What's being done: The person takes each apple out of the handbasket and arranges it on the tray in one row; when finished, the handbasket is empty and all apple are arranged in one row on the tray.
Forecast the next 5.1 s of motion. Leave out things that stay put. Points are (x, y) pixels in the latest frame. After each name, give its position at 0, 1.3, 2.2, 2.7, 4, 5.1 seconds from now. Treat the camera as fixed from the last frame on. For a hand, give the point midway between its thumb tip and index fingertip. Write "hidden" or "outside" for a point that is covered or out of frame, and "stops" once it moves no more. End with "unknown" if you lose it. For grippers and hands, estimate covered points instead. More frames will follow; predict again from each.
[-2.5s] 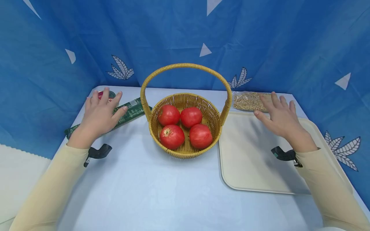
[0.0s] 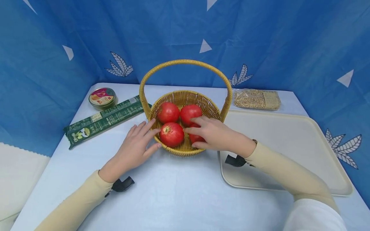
red apple: (198, 135) (199, 134) (198, 134) (199, 133) (246, 119) (238, 119)
right hand: (189, 140) (192, 134) (191, 135) (193, 134) (245, 117) (237, 116)

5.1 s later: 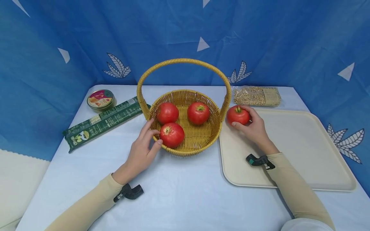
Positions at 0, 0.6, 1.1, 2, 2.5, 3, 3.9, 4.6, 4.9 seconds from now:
right hand: (237, 114) (238, 113) (238, 113) (239, 112) (239, 112) (239, 113) (244, 107) (230, 105) (204, 113)

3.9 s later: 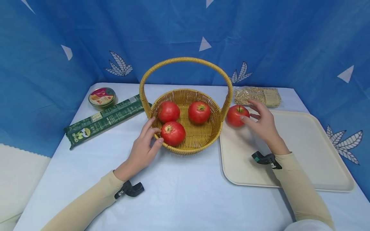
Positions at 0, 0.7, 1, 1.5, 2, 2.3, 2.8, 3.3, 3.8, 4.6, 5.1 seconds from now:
red apple: (173, 133) (173, 133) (173, 133) (173, 133) (172, 134) (175, 135) (183, 132) (192, 133) (197, 134) (192, 135) (194, 136)
right hand: (244, 107) (232, 104) (206, 111) (174, 124) (166, 132) (171, 133) (177, 135) (186, 135) (190, 136) (184, 132) (187, 134)

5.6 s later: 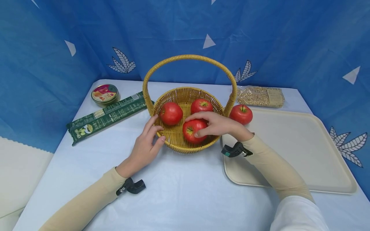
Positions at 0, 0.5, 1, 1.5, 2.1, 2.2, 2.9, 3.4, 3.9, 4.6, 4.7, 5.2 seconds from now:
red apple: (195, 131) (202, 126) (214, 127) (234, 128) (261, 122) (263, 121) (269, 117) (264, 118) (263, 120) stops
right hand: (190, 128) (200, 121) (213, 125) (235, 129) (262, 120) (264, 118) (272, 111) (266, 112) (265, 114) stops

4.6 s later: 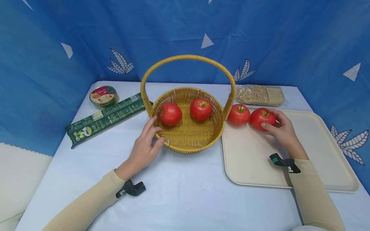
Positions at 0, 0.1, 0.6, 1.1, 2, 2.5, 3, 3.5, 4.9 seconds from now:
right hand: (266, 115) (265, 115) (263, 116) (266, 113) (274, 109) (286, 102) (266, 104) (231, 113) (193, 111)

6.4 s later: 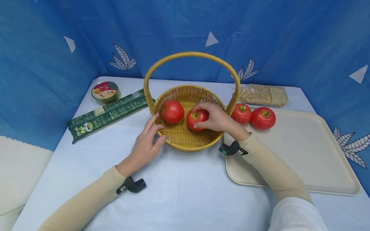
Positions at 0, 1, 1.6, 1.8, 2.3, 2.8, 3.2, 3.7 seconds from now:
red apple: (198, 119) (197, 121) (196, 122) (197, 122) (204, 122) (223, 126) (251, 129) (279, 122)
right hand: (193, 120) (191, 125) (191, 126) (191, 124) (200, 125) (220, 129) (249, 132) (280, 118)

